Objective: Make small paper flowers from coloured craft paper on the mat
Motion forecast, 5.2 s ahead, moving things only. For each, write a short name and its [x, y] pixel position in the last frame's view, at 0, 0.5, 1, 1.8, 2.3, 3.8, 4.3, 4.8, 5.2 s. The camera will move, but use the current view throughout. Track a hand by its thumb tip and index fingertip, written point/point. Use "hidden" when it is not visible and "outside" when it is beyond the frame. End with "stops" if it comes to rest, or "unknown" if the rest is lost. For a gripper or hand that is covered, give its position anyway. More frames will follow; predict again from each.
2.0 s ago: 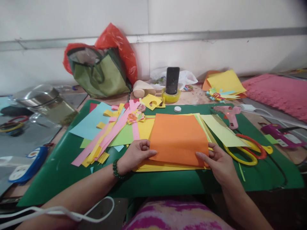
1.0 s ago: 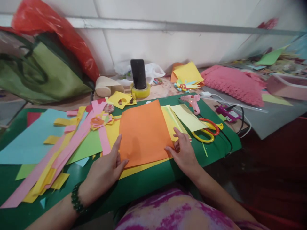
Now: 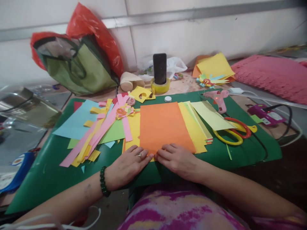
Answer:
orange paper sheet: [165, 128] [164, 129] [164, 130] [167, 128] [168, 123] stops
left hand: [145, 161]/[153, 155] [144, 161]/[153, 156] [135, 164]/[144, 158] [151, 148]/[156, 143] [148, 138]/[153, 135] [150, 137]/[157, 129] [152, 141]/[161, 137] [153, 143]/[162, 138] [148, 145]/[158, 141]
right hand: [162, 160]/[156, 157] [185, 160]/[178, 158] [202, 155]/[189, 155] [183, 152]/[172, 147] [186, 140]/[182, 134] [187, 137]/[191, 122] [190, 136]/[181, 132] [185, 145]/[176, 140] [185, 144]/[171, 141]

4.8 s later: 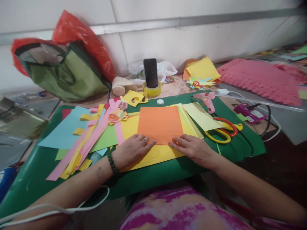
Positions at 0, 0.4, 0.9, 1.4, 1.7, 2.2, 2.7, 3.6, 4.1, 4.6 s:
left hand: [147, 147]/[156, 142] [141, 150]/[152, 145] [136, 152]/[145, 146] [127, 150]/[134, 147] [145, 148]/[151, 141] [144, 154]/[148, 146] [146, 148]/[149, 142] [143, 139]/[147, 126] [148, 145]/[156, 140] [144, 149]/[152, 145]
right hand: [178, 148]/[169, 143] [178, 147]/[164, 144] [187, 152]/[176, 145] [192, 152]/[182, 146] [191, 151]/[182, 148] [195, 152]/[182, 147] [180, 146]/[172, 139] [179, 136]/[176, 126] [176, 143]/[166, 139] [178, 148]/[169, 144]

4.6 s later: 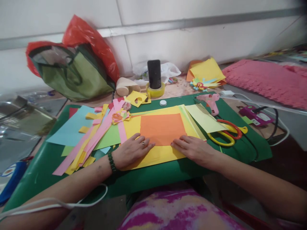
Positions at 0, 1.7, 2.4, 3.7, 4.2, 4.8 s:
left hand: [146, 148]/[154, 145] [123, 227]/[134, 213] [145, 140]/[151, 137] [153, 147]/[159, 142] [132, 147]/[142, 147] [165, 142]/[168, 131]
right hand: [179, 149]/[171, 145] [180, 149]/[177, 141] [183, 137]/[178, 137] [177, 144]/[169, 142] [198, 147]/[186, 144] [243, 132]/[241, 129]

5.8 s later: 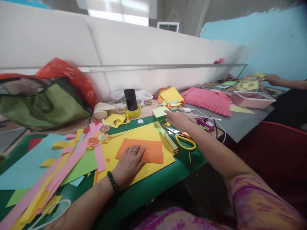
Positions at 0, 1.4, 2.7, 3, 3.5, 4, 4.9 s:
yellow and black utility knife: hidden [182, 134] [198, 153] [186, 155] [183, 156] [179, 151] [185, 164]
left hand: [144, 160]/[145, 148] [145, 160]/[146, 152] [149, 156]/[152, 150] [149, 159]/[153, 152] [151, 165]/[154, 152] [151, 166]/[150, 155] unknown
right hand: [168, 117]/[166, 113] [192, 138]/[186, 135] [203, 163]/[200, 152] [191, 160]/[188, 153] [186, 159]/[183, 152] [183, 154]/[181, 148] [189, 168]/[183, 161]

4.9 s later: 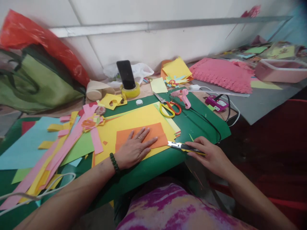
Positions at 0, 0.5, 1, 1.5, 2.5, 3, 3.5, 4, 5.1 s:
orange paper sheet: [142, 137] [142, 137] [145, 138] [144, 139] [144, 140] [143, 139] [143, 139] [143, 138] [147, 143]
yellow and black utility knife: [186, 148] [178, 150] [180, 150] [175, 152] [158, 157] [149, 160] [142, 162] [154, 162] [200, 126]
right hand: [190, 151]/[185, 145] [184, 154]/[179, 147] [183, 153]/[179, 146] [179, 156]/[175, 148] [165, 160]/[161, 152] [156, 163]/[154, 156] [148, 165]/[144, 158] [162, 168]/[156, 158] [168, 140]/[180, 139]

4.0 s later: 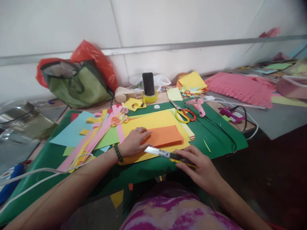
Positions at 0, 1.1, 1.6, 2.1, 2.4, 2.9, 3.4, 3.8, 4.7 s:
orange paper sheet: [160, 137] [166, 138] [162, 137] [160, 137] [161, 138] [162, 138] [162, 138] [161, 138] [164, 137]
yellow and black utility knife: [171, 156] [215, 127] [207, 128] [200, 131] [194, 140] [198, 143] [197, 148] [197, 151] [193, 151]
left hand: [151, 144]/[151, 134] [166, 154]/[162, 128] [161, 144]/[162, 137] [161, 143]/[169, 135] [159, 142]/[170, 135] [161, 143]/[168, 132] [166, 146]/[173, 138] [168, 145]/[174, 139] [171, 146]/[175, 137]
right hand: [179, 162]/[173, 153] [185, 137]/[196, 139] [182, 138]/[191, 140] [183, 140]/[188, 142] [198, 146]/[198, 144] [203, 146]/[203, 145] [198, 150]/[199, 146] [201, 153]/[199, 151] [197, 153]/[197, 151]

